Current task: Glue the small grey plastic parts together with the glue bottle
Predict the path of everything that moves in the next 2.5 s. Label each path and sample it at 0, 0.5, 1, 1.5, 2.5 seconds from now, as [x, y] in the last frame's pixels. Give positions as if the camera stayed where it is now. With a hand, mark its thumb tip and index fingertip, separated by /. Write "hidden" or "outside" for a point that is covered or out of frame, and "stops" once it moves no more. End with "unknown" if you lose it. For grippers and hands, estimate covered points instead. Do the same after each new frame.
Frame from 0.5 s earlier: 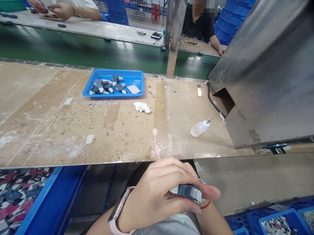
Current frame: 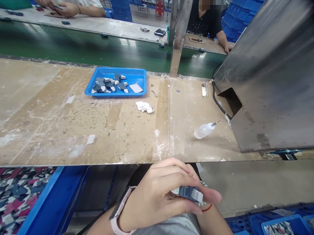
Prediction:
dark grey plastic part with light grey ends: [188, 193] [193, 183] [193, 179] [180, 174] [173, 177]
left hand: [206, 217]/[203, 189] [196, 198]/[192, 163] [192, 194]/[190, 187] [175, 182]/[178, 184] [174, 187]/[174, 155]

